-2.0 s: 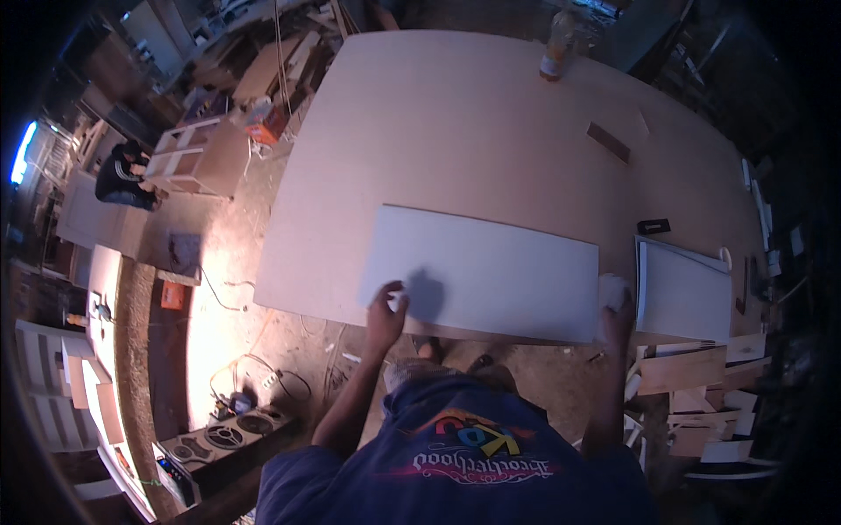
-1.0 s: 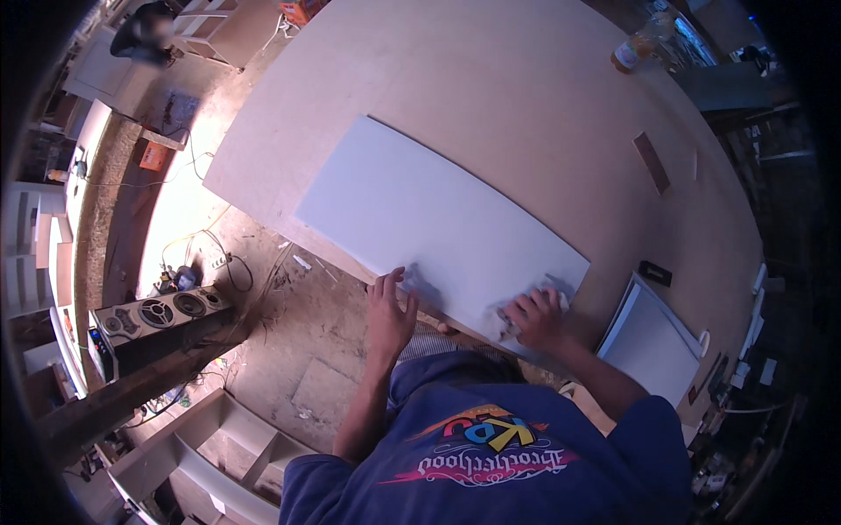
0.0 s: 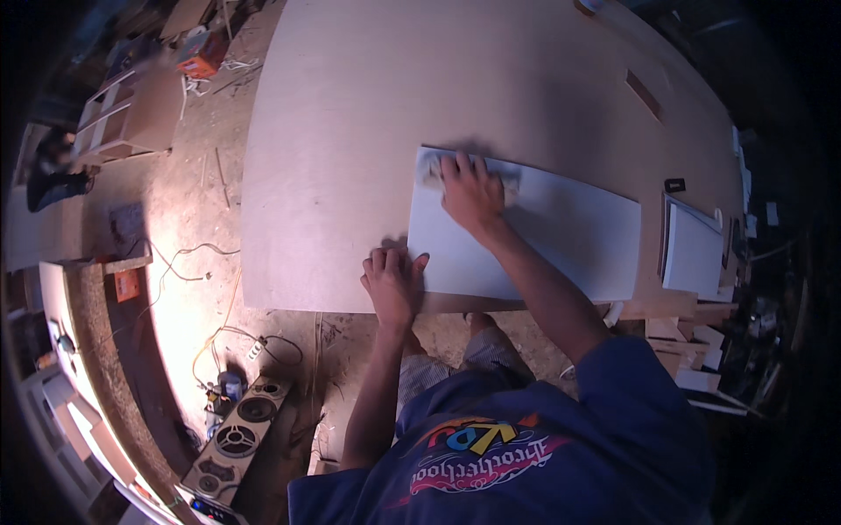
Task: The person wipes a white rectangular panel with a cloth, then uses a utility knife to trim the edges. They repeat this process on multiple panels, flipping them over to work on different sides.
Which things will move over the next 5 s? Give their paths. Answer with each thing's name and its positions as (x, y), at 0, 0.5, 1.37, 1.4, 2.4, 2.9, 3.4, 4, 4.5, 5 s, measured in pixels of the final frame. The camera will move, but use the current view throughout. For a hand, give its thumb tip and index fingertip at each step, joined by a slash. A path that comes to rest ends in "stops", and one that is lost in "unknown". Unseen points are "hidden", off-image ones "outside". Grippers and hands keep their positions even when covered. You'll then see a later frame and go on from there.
wooden block wrapped in white cloth: (470, 177) (448, 166) (441, 236) (437, 265) (481, 171) (478, 180) (513, 184) (527, 186) (538, 233) (543, 298)
left hand: (424, 259)/(402, 251) (425, 263)/(403, 257) (345, 284)/(325, 258) (340, 285)/(320, 260) (410, 265)/(393, 235) (415, 273)/(399, 237) (414, 274)/(400, 236) (410, 274)/(398, 231) (487, 218)/(480, 188) (483, 217)/(477, 187)
right hand: (452, 182)/(450, 171) (442, 176)/(436, 157) (431, 245)/(428, 230) (427, 269)/(424, 255) (462, 172)/(460, 158) (460, 186)/(463, 175) (505, 184)/(504, 174) (522, 189)/(523, 174) (529, 238)/(530, 222) (531, 297)/(537, 281)

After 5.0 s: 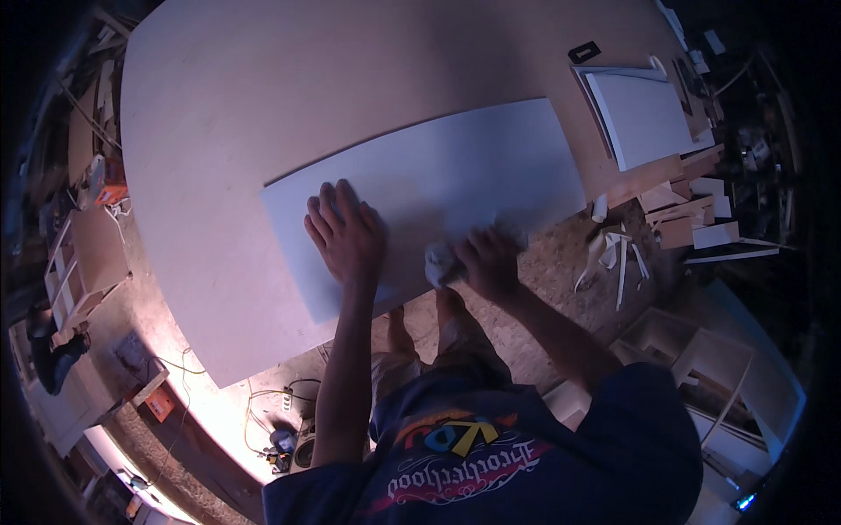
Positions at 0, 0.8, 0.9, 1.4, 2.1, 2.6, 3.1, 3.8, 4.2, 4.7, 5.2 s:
wooden block wrapped in white cloth: (473, 255) (531, 244) (519, 209) (499, 191) (528, 194) (552, 220) (553, 173) (579, 266) (588, 213) (588, 221) (580, 237)
left hand: (362, 207)/(339, 182) (357, 210)/(334, 187) (358, 209)/(335, 186) (357, 208)/(333, 186) (354, 210)/(332, 189) (471, 184)/(445, 152) unknown
right hand: (460, 258)/(457, 240) (519, 255)/(520, 240) (506, 222)/(505, 209) (484, 202)/(482, 189) (513, 195)/(512, 181) (542, 220)/(539, 208) (545, 176)/(540, 163) (575, 279)/(574, 257) (593, 214)/(574, 200) (593, 206)/(567, 215) (568, 254)/(547, 226)

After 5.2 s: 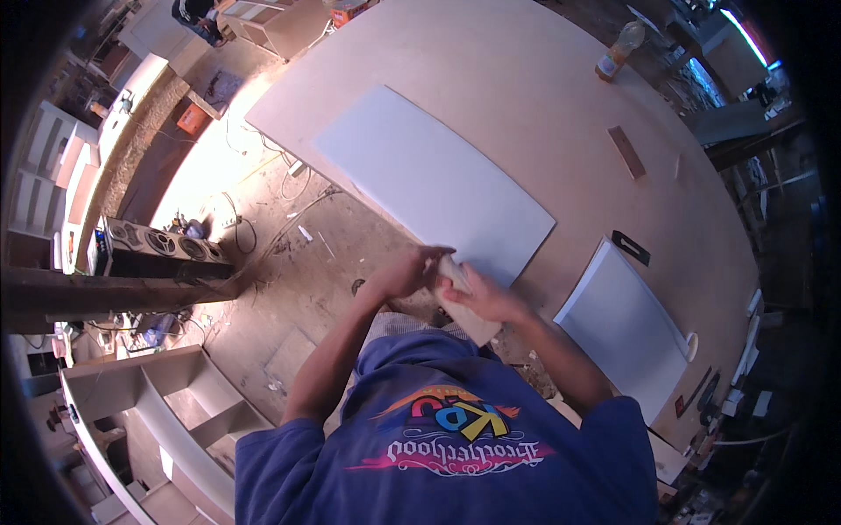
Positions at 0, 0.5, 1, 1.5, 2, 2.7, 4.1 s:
wooden block wrapped in white cloth: (465, 298) (486, 255) (400, 185) (337, 118) (388, 168) (511, 336) (344, 144)
left hand: (448, 277)/(448, 246) (476, 267)/(466, 255) (380, 199)/(376, 194) (329, 132)/(319, 127) (377, 180)/(365, 173) (486, 341)/(487, 334) (335, 157)/(323, 151)
right hand: (444, 296)/(458, 276) (489, 259)/(484, 251) (403, 188)/(397, 185) (338, 121)/(327, 119) (394, 169)/(379, 164) (509, 337)/(505, 325) (347, 146)/(338, 143)

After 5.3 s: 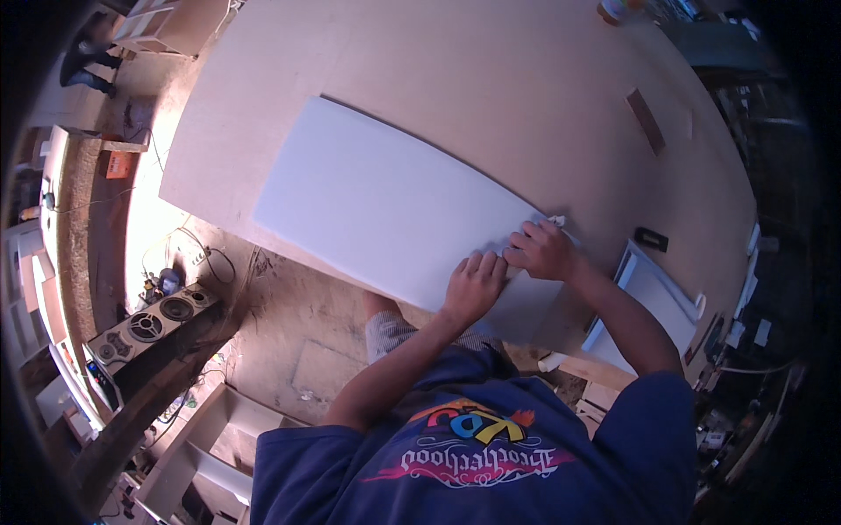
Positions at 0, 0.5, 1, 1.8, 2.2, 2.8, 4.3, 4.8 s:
wooden block wrapped in white cloth: (526, 248) (410, 156) (292, 103) (527, 214) (537, 321) (472, 287) (291, 215) (339, 214)
left hand: (499, 278)/(498, 265) (386, 197)/(380, 189) (280, 130)/(266, 123) (505, 240)/(499, 223) (510, 333)/(512, 317) (455, 307)/(446, 290) (276, 217)/(283, 192) (287, 217)/(290, 158)
right hand: (516, 255)/(515, 255) (399, 169)/(405, 167) (298, 107)/(281, 112) (526, 216)/(512, 212) (531, 325)/(528, 311) (473, 292)/(468, 288) (289, 213)/(289, 195) (338, 243)/(350, 227)

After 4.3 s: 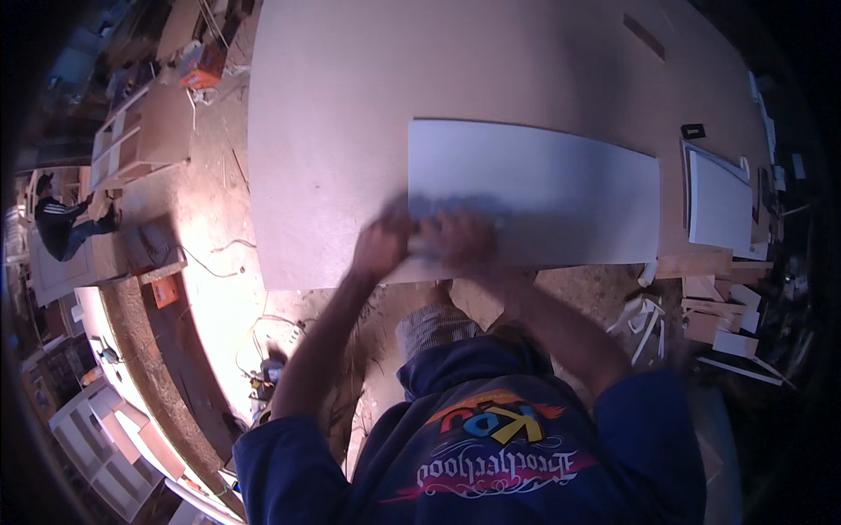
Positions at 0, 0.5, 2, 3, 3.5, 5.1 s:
white rectangular laminated panel: (539, 194) (539, 194) (539, 194) (539, 194) (539, 194) (582, 212)
wooden block wrapped in white cloth: (436, 240) (480, 220) (467, 124) (533, 212) (646, 332) (610, 300)
left hand: (418, 250)/(414, 224) (453, 240)/(451, 182) (437, 305)/(421, 269) (410, 306)/(391, 277) (629, 288)/(632, 267) (593, 247)/(616, 226)
right hand: (435, 239)/(430, 222) (489, 245)/(495, 227) (472, 154)/(476, 142) (528, 244)/(533, 213) (644, 333)/(647, 324) (600, 310)/(616, 307)

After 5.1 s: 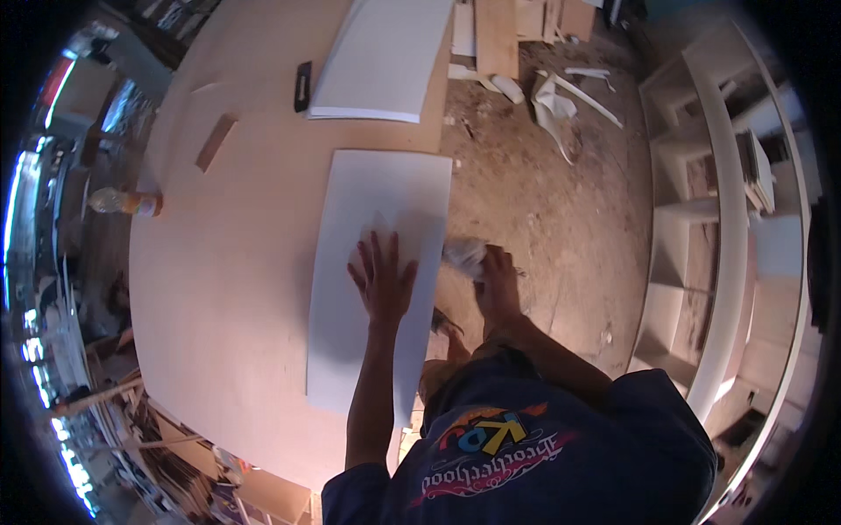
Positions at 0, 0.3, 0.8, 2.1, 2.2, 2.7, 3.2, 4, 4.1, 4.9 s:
white rectangular laminated panel: (376, 278) (377, 283) (377, 283) (367, 356) (353, 350) (372, 332) (373, 329) (363, 319) (369, 327) (384, 321)
wooden block wrapped in white cloth: (473, 261) (451, 277) (445, 270) (565, 373) (569, 378) (483, 389) (477, 329) (453, 451) (478, 454) (450, 420)
left hand: (412, 272)/(392, 242) (395, 294)/(371, 264) (392, 296)/(371, 266) (381, 365)/(363, 330) (357, 345)/(339, 313) (373, 305)/(346, 274) unknown
right hand: (481, 278)/(485, 254) (449, 285)/(448, 258) (444, 285)/(445, 260) (553, 374)/(565, 362) (558, 377)/(573, 367) (483, 397)/(481, 381) (473, 341)/(475, 319) (461, 453)/(457, 439) (473, 458)/(476, 442) (447, 426)/(449, 410)

